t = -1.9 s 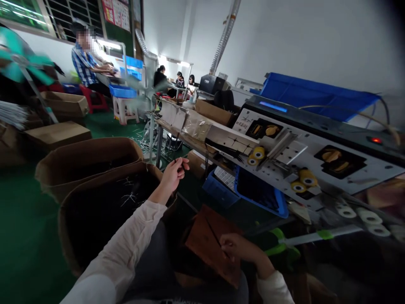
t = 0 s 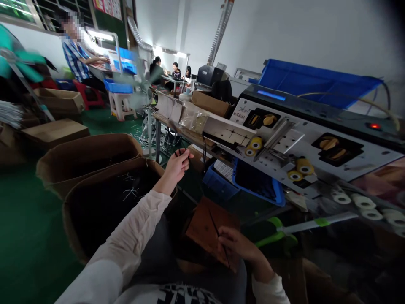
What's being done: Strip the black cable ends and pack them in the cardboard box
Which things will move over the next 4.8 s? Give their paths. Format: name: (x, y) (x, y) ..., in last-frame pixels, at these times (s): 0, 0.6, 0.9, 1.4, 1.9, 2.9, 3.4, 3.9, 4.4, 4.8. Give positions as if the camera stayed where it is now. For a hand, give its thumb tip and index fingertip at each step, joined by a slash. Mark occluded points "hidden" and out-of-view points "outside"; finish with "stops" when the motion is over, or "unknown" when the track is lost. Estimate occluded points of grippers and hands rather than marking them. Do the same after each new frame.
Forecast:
bunch of loose black cables: (181, 157) (174, 175) (169, 172) (194, 166) (183, 163) (168, 172) (200, 170) (181, 149) (163, 145) (166, 156)
left hand: (191, 150)/(188, 153) (183, 171)/(181, 173) (177, 172)/(178, 174) (201, 161)/(206, 164) (193, 157)/(194, 159) (177, 166)/(183, 169) (211, 166)/(213, 168) (193, 146)/(194, 147) (169, 137)/(173, 137) (175, 151)/(175, 153)
right hand: (218, 238)/(220, 240) (226, 139)/(224, 138) (222, 137)/(221, 138) (215, 184)/(215, 187) (217, 240)/(220, 245) (222, 137)/(222, 138) (218, 205)/(215, 200) (235, 236)/(232, 240) (250, 226)/(246, 223) (242, 210)/(239, 205)

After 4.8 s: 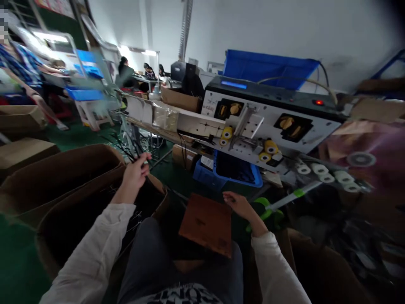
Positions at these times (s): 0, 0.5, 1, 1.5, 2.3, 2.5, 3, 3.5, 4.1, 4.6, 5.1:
bunch of loose black cables: (137, 160) (146, 173) (149, 172) (173, 163) (158, 155) (152, 152) (140, 144) (131, 148) (136, 150) (178, 168) (171, 169)
left hand: (147, 153)/(148, 155) (156, 169)/(159, 172) (158, 167)/(163, 169) (179, 161)/(182, 161) (164, 152)/(167, 152) (161, 149)/(163, 148) (148, 136)/(150, 137) (140, 138)/(142, 139) (137, 142)/(141, 143) (189, 165)/(190, 167) (183, 164)/(186, 166)
right hand: (225, 198)/(222, 194) (198, 133)/(198, 133) (199, 135)/(198, 135) (198, 222)/(198, 223) (205, 240)/(205, 238) (206, 236)/(205, 235) (214, 219)/(212, 220) (234, 208)/(230, 203) (240, 209)/(239, 206) (195, 189)/(190, 185) (196, 178)/(191, 177)

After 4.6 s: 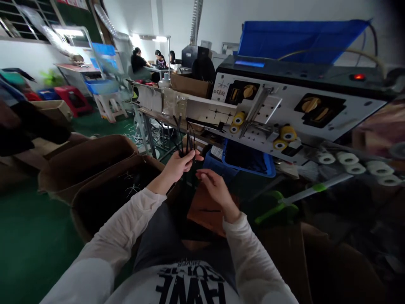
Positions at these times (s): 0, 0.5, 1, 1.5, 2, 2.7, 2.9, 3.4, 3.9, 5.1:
bunch of loose black cables: (186, 155) (180, 155) (186, 153) (139, 112) (127, 110) (170, 144) (178, 152) (168, 152) (171, 154) (152, 94)
left hand: (197, 151)/(198, 154) (191, 150)/(194, 153) (200, 153)/(199, 158) (149, 103)/(152, 108) (138, 102)/(142, 106) (187, 141)/(188, 145) (192, 150)/(194, 150) (185, 147)/(185, 149) (188, 151)/(188, 157) (160, 65)/(150, 61)
right hand: (203, 176)/(198, 172) (204, 165)/(199, 165) (196, 164)/(195, 161) (213, 192)/(211, 193) (225, 198)/(221, 197) (201, 174)/(197, 165) (193, 164)/(188, 166) (196, 171)/(192, 175) (192, 169)/(188, 173) (185, 201)/(183, 204)

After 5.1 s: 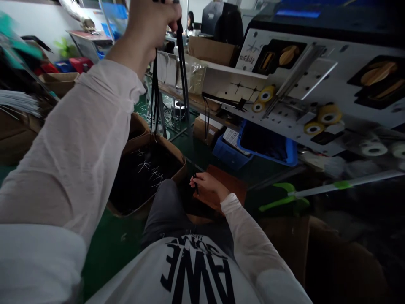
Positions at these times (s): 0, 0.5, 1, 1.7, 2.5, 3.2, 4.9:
bunch of loose black cables: (166, 55) hidden hidden (181, 59) (188, 80) (191, 34) (183, 8)
right hand: (193, 180)/(191, 182) (194, 183)/(192, 185) (195, 183)/(193, 186) (207, 112)/(207, 100) (207, 104)/(203, 109) (197, 148)/(195, 150) (196, 183)/(196, 181)

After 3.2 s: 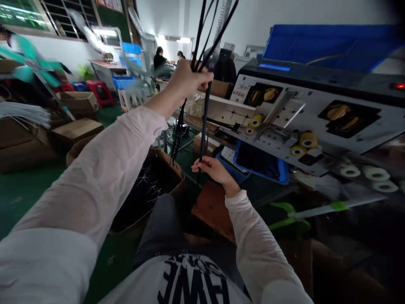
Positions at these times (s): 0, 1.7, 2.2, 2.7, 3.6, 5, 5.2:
bunch of loose black cables: (197, 80) (192, 63) (199, 102) (184, 92) (145, 68) (161, 147) (165, 155)
left hand: (212, 76)/(208, 79) (210, 47)/(202, 52) (220, 100)/(215, 106) (205, 88)/(202, 95) (154, 24)/(152, 29) (173, 144)/(175, 149) (175, 152)/(179, 158)
right hand: (198, 164)/(195, 165) (195, 198)/(195, 196) (207, 137)/(207, 134) (221, 140)/(218, 143) (194, 189)/(194, 192) unknown

